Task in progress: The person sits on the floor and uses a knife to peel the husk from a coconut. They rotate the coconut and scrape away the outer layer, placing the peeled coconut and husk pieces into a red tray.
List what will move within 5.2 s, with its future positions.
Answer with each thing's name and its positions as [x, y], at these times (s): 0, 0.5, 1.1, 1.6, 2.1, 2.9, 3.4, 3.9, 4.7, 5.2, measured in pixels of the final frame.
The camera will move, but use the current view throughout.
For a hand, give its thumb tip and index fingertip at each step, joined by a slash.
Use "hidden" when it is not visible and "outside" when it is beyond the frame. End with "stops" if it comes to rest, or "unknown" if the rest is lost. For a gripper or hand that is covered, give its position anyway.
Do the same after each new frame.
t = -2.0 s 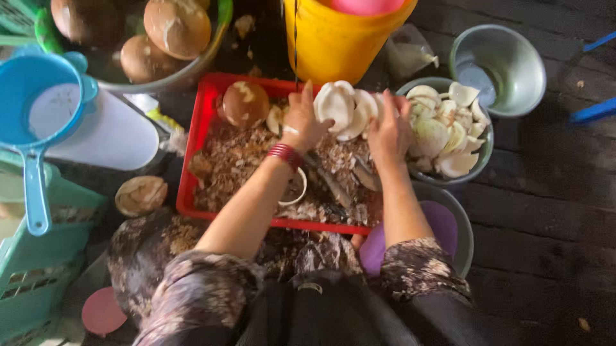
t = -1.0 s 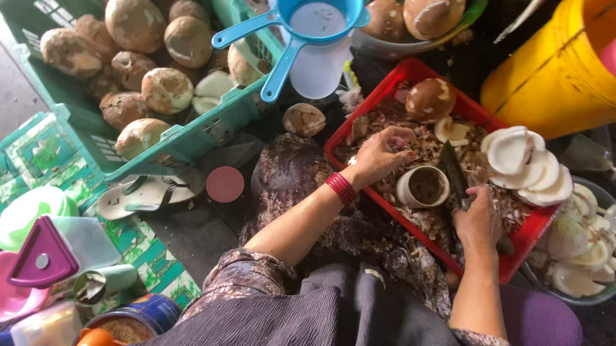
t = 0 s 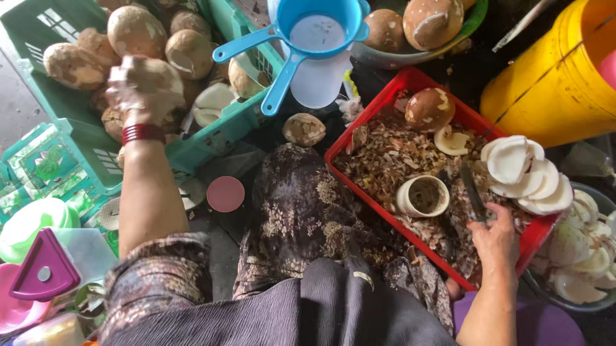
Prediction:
small partly peeled coconut: [159, 85] [406, 138] [443, 195] [437, 192] [434, 190] [436, 191] [439, 191] [437, 190] [446, 190] [440, 192]
knife with dark blade and wooden handle: [477, 204] [482, 201] [457, 228] [470, 216] [469, 236] [464, 211] [451, 206] [446, 203] [445, 209] [454, 196]
left hand: [162, 71]/[138, 45] [416, 160]/[408, 113] [435, 222]/[441, 173] [433, 217]/[445, 164] [435, 214]/[440, 165] [434, 223]/[447, 165] [436, 217]/[451, 168] [439, 220]/[455, 173] [443, 220]/[454, 167] [441, 219]/[450, 168]
right hand: [471, 224]/[490, 205] [472, 216]/[484, 206] [472, 205]/[452, 213] [471, 214]/[473, 198] [475, 216]/[465, 194] [456, 209]/[492, 185] [441, 208]/[466, 189] [445, 203]/[458, 189] [438, 210]/[474, 192] [446, 198]/[461, 191]

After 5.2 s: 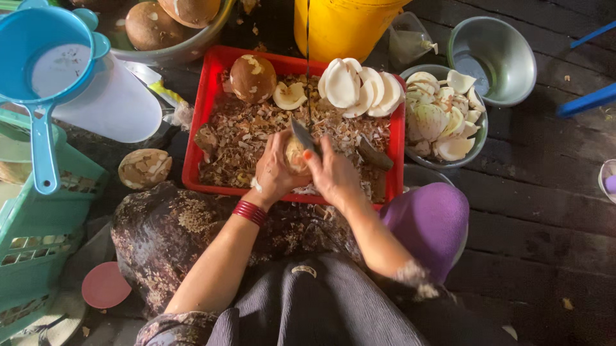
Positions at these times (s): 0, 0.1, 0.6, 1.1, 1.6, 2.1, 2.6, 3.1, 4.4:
knife with dark blade and wooden handle: [312, 149] [311, 144] [311, 167] [307, 162] [310, 156] [327, 163] [310, 166] [310, 153] [305, 155]
right hand: [305, 156]/[319, 139] [309, 148]/[318, 143] [306, 173]/[322, 136] [304, 164]/[318, 142] [309, 161]/[321, 140] [328, 129]/[324, 125] [302, 171]/[322, 135] [308, 160]/[321, 137] [304, 160]/[320, 137]

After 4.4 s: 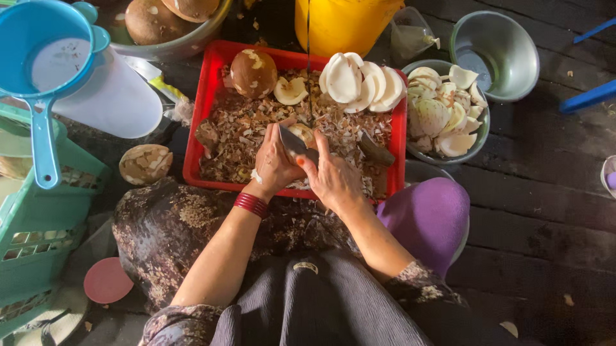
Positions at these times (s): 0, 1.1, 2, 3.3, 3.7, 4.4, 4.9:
small partly peeled coconut: [299, 141] [298, 144] [300, 142] [298, 147] [296, 144] [297, 148] [297, 154]
knife with dark blade and wooden handle: [304, 152] [311, 159] [306, 162] [309, 153] [307, 140] [302, 138] [330, 177]
left hand: [311, 166]/[292, 124] [310, 171]/[290, 122] [312, 159]/[294, 120] [311, 170]/[293, 125] [309, 164]/[291, 123] [312, 168]/[291, 126] [309, 181]/[291, 126]
right hand: [303, 157]/[320, 134] [306, 168]/[320, 133] [299, 170]/[320, 133] [303, 159]/[318, 133] [314, 136]/[311, 144] [304, 145]/[316, 135] [320, 139]/[313, 143]

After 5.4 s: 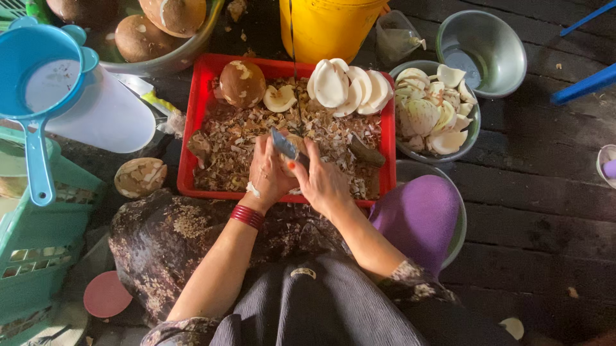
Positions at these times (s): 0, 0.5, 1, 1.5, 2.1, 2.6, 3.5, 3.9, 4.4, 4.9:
knife with dark blade and wooden handle: [295, 156] [317, 169] [306, 157] [301, 167] [302, 135] [298, 168] [297, 157] [302, 136] [299, 161] [306, 137]
right hand: [293, 158]/[308, 143] [314, 148]/[306, 139] [304, 165]/[311, 138] [295, 174]/[312, 137] [304, 139]/[304, 147] [288, 176]/[308, 133] [295, 163]/[311, 138] [299, 141]/[311, 140] [295, 166]/[309, 135] [304, 139]/[305, 145]

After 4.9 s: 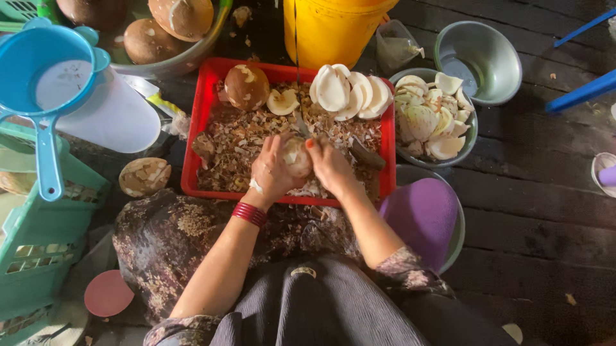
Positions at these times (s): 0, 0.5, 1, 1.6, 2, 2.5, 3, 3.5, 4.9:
knife with dark blade and wooden handle: [309, 140] [299, 162] [308, 153] [325, 174] [302, 164] [309, 159] [307, 142] [322, 168] [299, 169]
right hand: [307, 141]/[308, 148] [299, 169]/[314, 141] [306, 160]/[309, 141] [322, 139]/[314, 153] [298, 172]/[319, 144] [305, 160]/[315, 143] [309, 144]/[306, 152] [317, 144]/[307, 145] [294, 176]/[320, 138]

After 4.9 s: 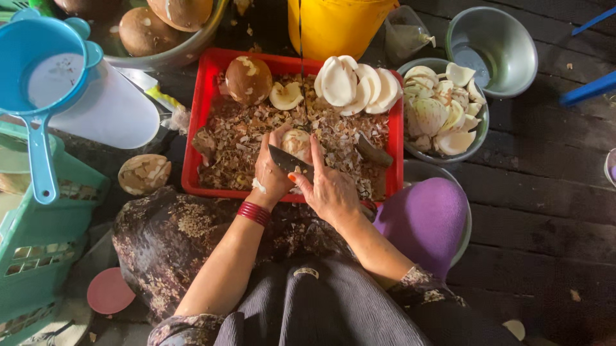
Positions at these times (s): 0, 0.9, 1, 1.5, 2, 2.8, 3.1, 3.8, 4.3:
knife with dark blade and wooden handle: [298, 167] [305, 132] [326, 170] [302, 162] [299, 158] [300, 168] [306, 144] [311, 143] [299, 161]
left hand: [306, 163]/[288, 129] [312, 166]/[285, 134] [317, 172]/[285, 134] [309, 165]/[288, 128] [305, 159]/[286, 126] [310, 171]/[289, 127] stops
right hand: [293, 175]/[319, 135] [305, 137]/[308, 144] [318, 134]/[316, 140] [298, 169]/[319, 136] [303, 161]/[317, 139] [302, 171]/[319, 138] [306, 153]/[317, 144] [313, 154]/[321, 137] [301, 167]/[317, 138]

